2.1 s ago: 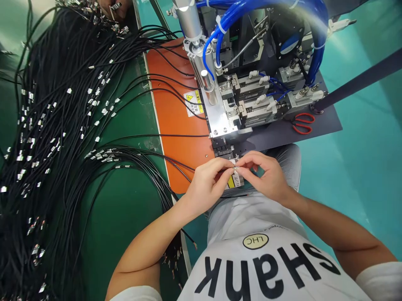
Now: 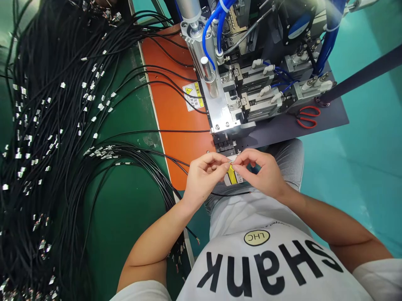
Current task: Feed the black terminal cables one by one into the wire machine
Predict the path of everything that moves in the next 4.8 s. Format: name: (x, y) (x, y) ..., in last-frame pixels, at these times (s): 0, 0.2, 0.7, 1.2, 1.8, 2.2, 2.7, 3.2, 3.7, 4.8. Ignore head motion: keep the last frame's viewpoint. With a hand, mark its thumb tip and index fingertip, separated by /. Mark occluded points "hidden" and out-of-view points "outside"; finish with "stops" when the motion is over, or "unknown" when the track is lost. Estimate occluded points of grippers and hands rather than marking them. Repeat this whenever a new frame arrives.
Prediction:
black terminal cable: (175, 159) (173, 159) (173, 159) (173, 160) (176, 159) (171, 142) (173, 140) stops
left hand: (231, 164)/(228, 164) (230, 165)/(228, 166) (229, 164)/(227, 165) (231, 165)/(229, 165) (235, 175)/(238, 175) (218, 151)/(225, 146) (216, 151)/(225, 144) stops
right hand: (236, 167)/(236, 170) (235, 168)/(235, 171) (235, 167)/(234, 170) (235, 163)/(234, 165) (239, 168)/(241, 173) (235, 140)/(238, 144) stops

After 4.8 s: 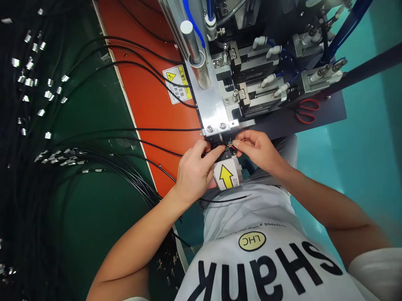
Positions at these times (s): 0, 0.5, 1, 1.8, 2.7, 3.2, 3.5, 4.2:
left hand: (211, 157)/(224, 148) (211, 156)/(223, 148) (211, 156)/(223, 148) (209, 157)/(222, 148) (214, 159)/(223, 148) (212, 158)/(223, 149) (212, 158)/(223, 149) (196, 174)/(207, 156)
right hand: (232, 141)/(236, 144) (232, 142)/(234, 146) (231, 142)/(234, 145) (232, 140)/(233, 143) (234, 152)/(238, 149) (236, 144)/(236, 147) (240, 147)/(236, 142) (232, 142)/(237, 147)

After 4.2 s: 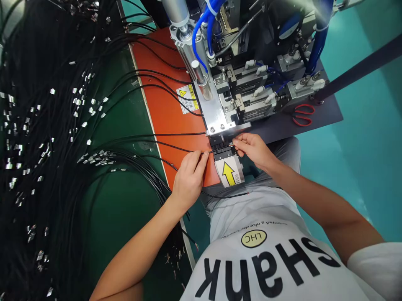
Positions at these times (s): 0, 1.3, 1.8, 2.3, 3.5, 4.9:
black terminal cable: (165, 144) (154, 128) (149, 89) (144, 94) stops
black terminal cable: (168, 164) (168, 164) (168, 164) (166, 164) (178, 172) (162, 138)
black terminal cable: (154, 135) (147, 124) (141, 79) (141, 89) stops
left hand: (201, 168)/(210, 152) (102, 136)/(108, 132) (123, 102)/(126, 97) (142, 164)/(150, 166) (242, 210)/(248, 201) (218, 159)/(221, 155)

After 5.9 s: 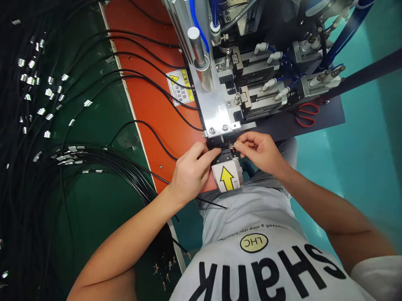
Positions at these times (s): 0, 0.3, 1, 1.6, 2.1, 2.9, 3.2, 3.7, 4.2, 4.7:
right hand: (234, 145)/(237, 148) (234, 145)/(237, 147) (235, 145)/(238, 148) (231, 155)/(233, 156) (240, 147)/(237, 151) (234, 143)/(234, 146) (235, 144)/(236, 147) (234, 144)/(235, 146) (234, 144)/(236, 148) (233, 144)/(233, 145)

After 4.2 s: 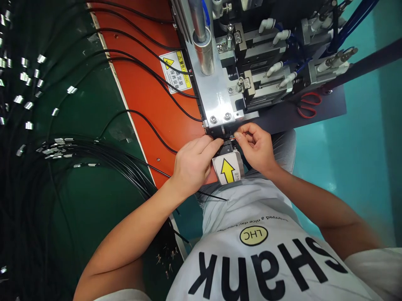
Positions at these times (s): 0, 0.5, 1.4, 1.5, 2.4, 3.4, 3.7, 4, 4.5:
black terminal cable: (143, 116) (144, 118) (145, 120) (145, 119) (146, 111) (140, 71) stops
black terminal cable: (156, 170) (156, 170) (156, 170) (156, 170) (156, 170) (156, 170) (170, 179) (164, 198) (174, 170)
left hand: (211, 151)/(223, 143) (212, 152)/(222, 144) (211, 153)/(218, 146) (208, 159)/(215, 146) (195, 172)/(205, 150) (91, 87)/(96, 73) (148, 183)/(166, 175) (212, 232)/(212, 236) (165, 186)/(172, 180)
right hand: (235, 135)/(238, 139) (234, 134)/(235, 136) (243, 136)/(238, 134) (241, 131)/(238, 139) (248, 136)/(245, 143) (275, 154)/(270, 155) (280, 161)/(274, 162) (253, 184)/(253, 184) (233, 185)/(226, 171)

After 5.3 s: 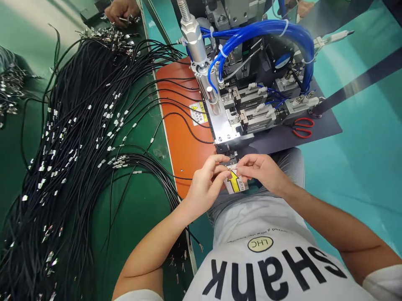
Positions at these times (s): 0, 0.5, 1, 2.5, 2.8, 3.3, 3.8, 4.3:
black terminal cable: (182, 178) (182, 181) (180, 182) (184, 188) (184, 187) stops
left hand: (229, 173)/(228, 162) (230, 173)/(231, 165) (228, 170)/(230, 168) stops

